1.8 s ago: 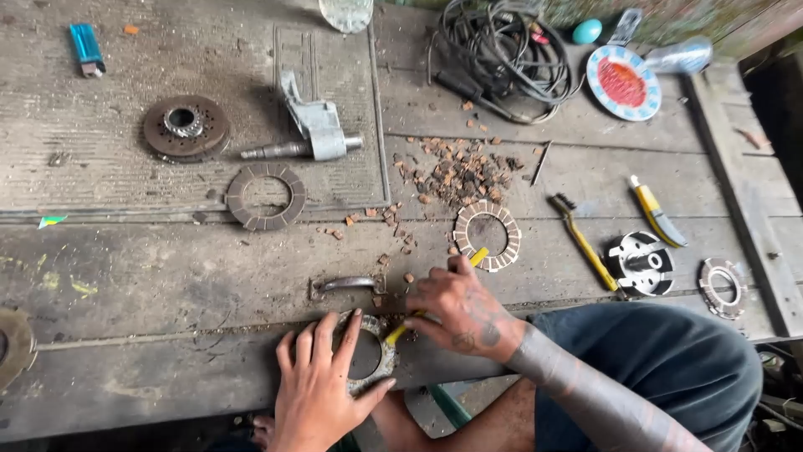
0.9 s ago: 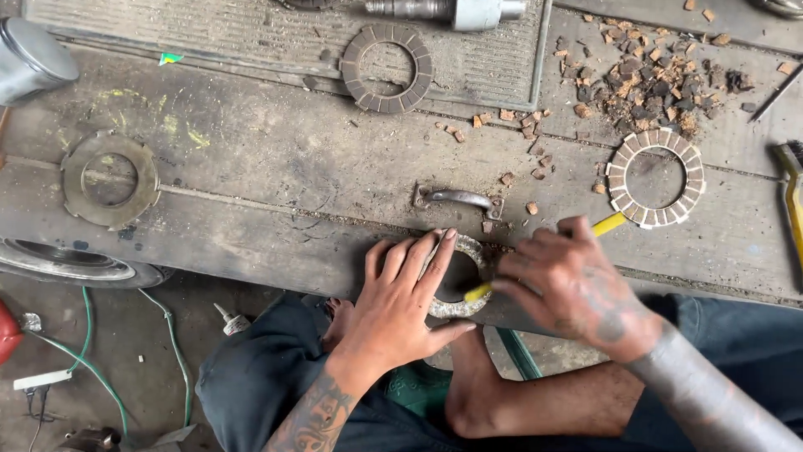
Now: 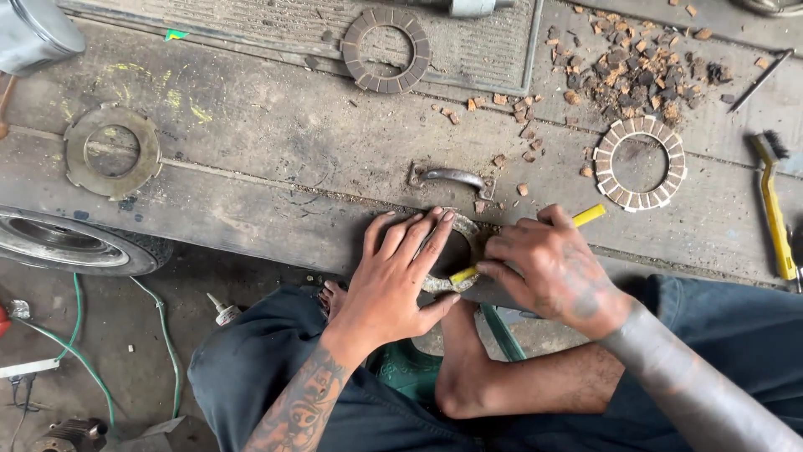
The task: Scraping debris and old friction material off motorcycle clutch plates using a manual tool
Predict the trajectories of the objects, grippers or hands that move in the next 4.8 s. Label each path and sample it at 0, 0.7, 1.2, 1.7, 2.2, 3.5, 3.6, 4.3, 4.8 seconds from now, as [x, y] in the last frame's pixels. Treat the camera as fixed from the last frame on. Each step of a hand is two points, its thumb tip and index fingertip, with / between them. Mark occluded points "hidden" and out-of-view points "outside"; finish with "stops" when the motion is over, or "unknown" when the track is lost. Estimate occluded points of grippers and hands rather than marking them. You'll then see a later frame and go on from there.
bare metal clutch plate: [443, 251] [443, 251] [445, 251] [447, 251] [446, 250] [453, 265] stops
yellow-handled wire brush: [527, 245] [527, 245] [532, 250] [543, 246] [539, 247] [532, 252] [571, 217] [530, 241] [532, 246]
left hand: [457, 294]/[451, 217] [453, 298]/[452, 216] [452, 296]/[451, 216] [460, 304]/[449, 215] [463, 303]/[449, 217] [476, 316]/[456, 237] [475, 312]/[458, 241] [467, 301]/[460, 240] [444, 302]/[460, 244]
right hand: [479, 267]/[488, 261] [479, 263]/[492, 264] [482, 269]/[493, 263] [490, 253]/[505, 254] [487, 259]/[502, 259] [487, 272]/[498, 265] [518, 233]/[530, 217] [484, 265]/[493, 249] [485, 273]/[489, 253]

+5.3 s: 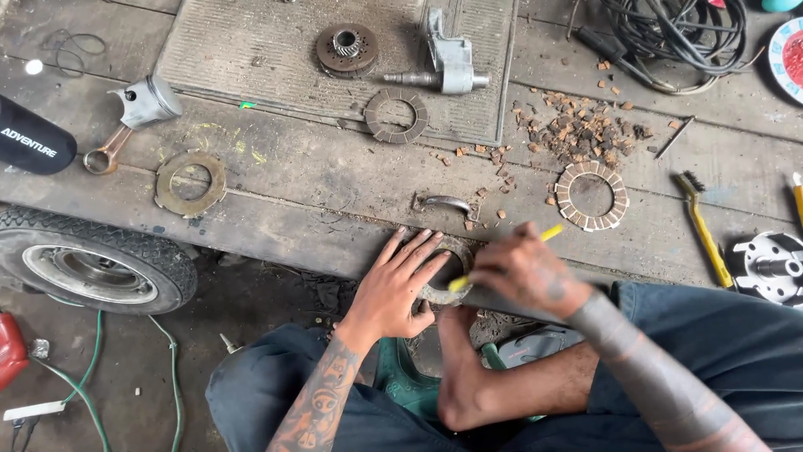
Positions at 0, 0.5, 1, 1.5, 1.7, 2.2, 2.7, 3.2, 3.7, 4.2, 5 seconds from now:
bare metal clutch plate: [440, 269] [442, 272] [442, 272] [442, 272] [443, 271] [442, 271] [432, 269] [443, 256] [442, 276] [439, 272] [426, 276]
yellow-handled wire brush: [506, 257] [517, 238] [520, 231] [517, 233] [517, 231] [522, 234] [521, 248] [506, 247] [538, 224] [535, 225] [510, 239]
left hand: [425, 308]/[450, 256] [421, 307]/[449, 251] [422, 307]/[449, 247] [421, 306]/[449, 246] [422, 304]/[449, 244] [422, 302]/[449, 245] [401, 289]/[420, 284] [414, 296]/[435, 281] [444, 309]/[433, 292] [423, 294]/[427, 287] [432, 307]/[419, 284]
right hand: [468, 279]/[474, 272] [478, 254]/[487, 243] [483, 242]/[493, 238] [480, 241]/[490, 241] [480, 240]/[493, 241] [485, 244]/[496, 242] [487, 262]/[500, 264] [469, 269]/[478, 261] [495, 246]/[506, 235] [497, 245]/[507, 235] [472, 262]/[480, 251]

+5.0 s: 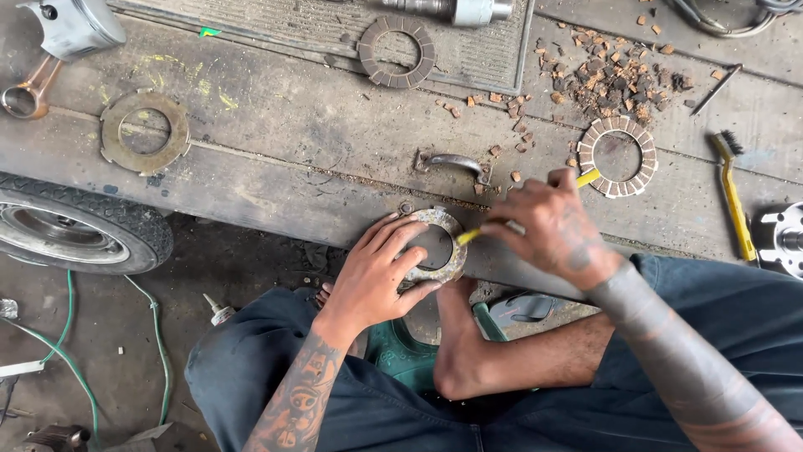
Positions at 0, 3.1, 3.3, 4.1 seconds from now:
bare metal clutch plate: [430, 247] [450, 252] [440, 247] [429, 248]
yellow-handled wire brush: [527, 207] hidden [509, 218] [531, 207]
left hand: [437, 282]/[423, 257] [466, 270]/[448, 221] [455, 295]/[441, 239] [443, 289]/[431, 244]

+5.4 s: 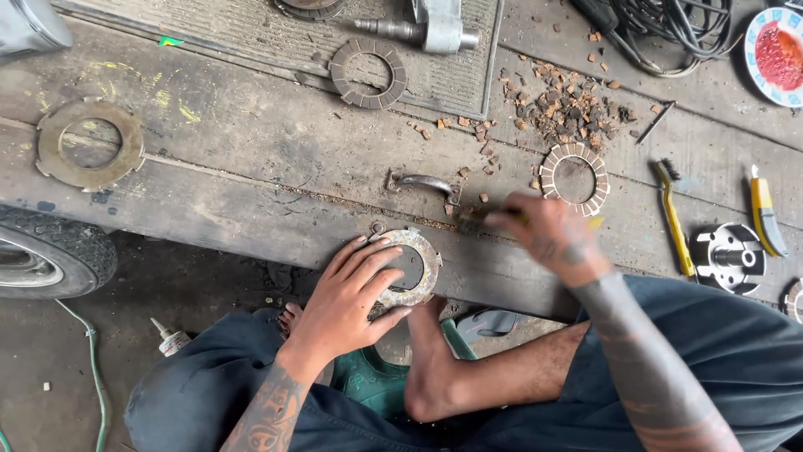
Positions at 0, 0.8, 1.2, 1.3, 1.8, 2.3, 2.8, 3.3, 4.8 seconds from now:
yellow-handled wire brush: [529, 218] [546, 198] [503, 222] [503, 221] [526, 209] [583, 182] [526, 191] [555, 128] [598, 142]
left hand: [409, 304]/[403, 274] [412, 305]/[399, 287] stops
right hand: [503, 214]/[510, 210] [497, 198]/[505, 192] [476, 209]/[478, 204] [465, 214]/[467, 212] [489, 210]/[491, 202] [531, 184]/[532, 183] [494, 173]/[494, 178] [511, 109]/[506, 115] [553, 122]/[548, 125]

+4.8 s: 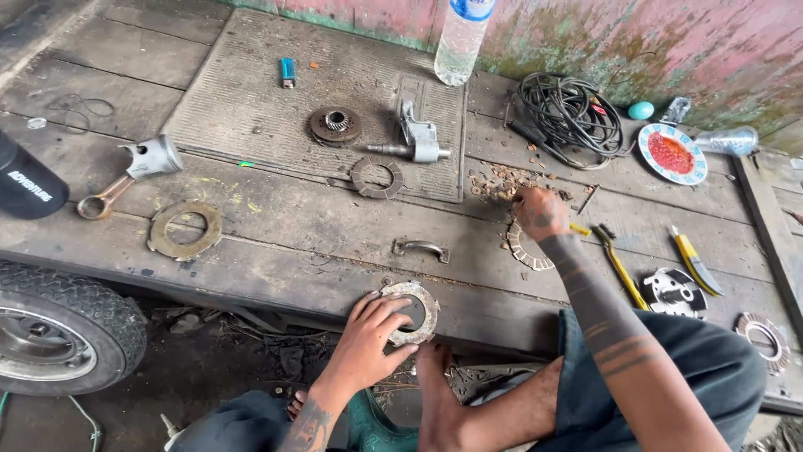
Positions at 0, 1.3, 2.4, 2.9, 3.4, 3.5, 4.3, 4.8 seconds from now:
yellow-handled wire brush: [546, 213] [572, 205] [636, 241] [565, 245] [575, 225] [549, 252] [563, 227] [562, 224]
clutch plate with brown friction pads: [536, 242] [536, 242] [550, 239] [577, 231] [566, 329] [552, 342] [396, 366] [355, 301]
left hand: [416, 345]/[411, 326] [415, 343]/[415, 321] [542, 219]/[528, 211] [555, 255]/[564, 256] [564, 385]/[568, 384] [548, 396]/[552, 399] [351, 392]/[351, 374] [332, 324]/[318, 316]
right hand: [511, 202]/[508, 205] [545, 207]/[542, 208] [606, 236]/[599, 229] [536, 254]/[527, 247] [543, 226]/[536, 223] [525, 260]/[516, 257] [543, 233]/[538, 230] [536, 227]/[529, 221]

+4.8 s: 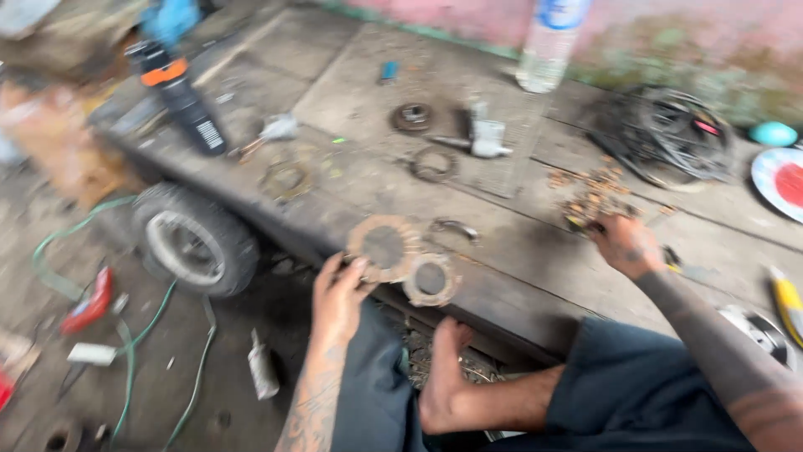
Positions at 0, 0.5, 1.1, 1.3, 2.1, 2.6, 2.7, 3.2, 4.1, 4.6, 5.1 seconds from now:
yellow-handled wire brush: [617, 237] [565, 263] [617, 249] [649, 247] [606, 235] [643, 248] [594, 249] [621, 237] [766, 208] [481, 226] [472, 256]
clutch plate with brown friction pads: [384, 247] [372, 208] [366, 206] [375, 203] [377, 202] [376, 201] [378, 201] [380, 202] [375, 203] [377, 195] [381, 196]
left hand: [363, 259]/[356, 253] [357, 214]/[351, 210] [356, 215]/[339, 202] [364, 215]/[348, 199] [367, 213]/[352, 200] [366, 214]/[350, 201] [367, 214]/[351, 201] [371, 213]/[356, 202] [376, 217]/[356, 202] [384, 219]/[371, 205] [415, 283]/[408, 253]
right hand: [587, 235]/[583, 229] [549, 255]/[540, 249] [596, 250]/[582, 247] [617, 255]/[606, 254] [577, 234]/[576, 229] [599, 245]/[599, 236] [566, 254]/[564, 245] [593, 244]/[585, 240] [736, 218]/[732, 198] [469, 218]/[466, 212] [445, 257]/[445, 252]

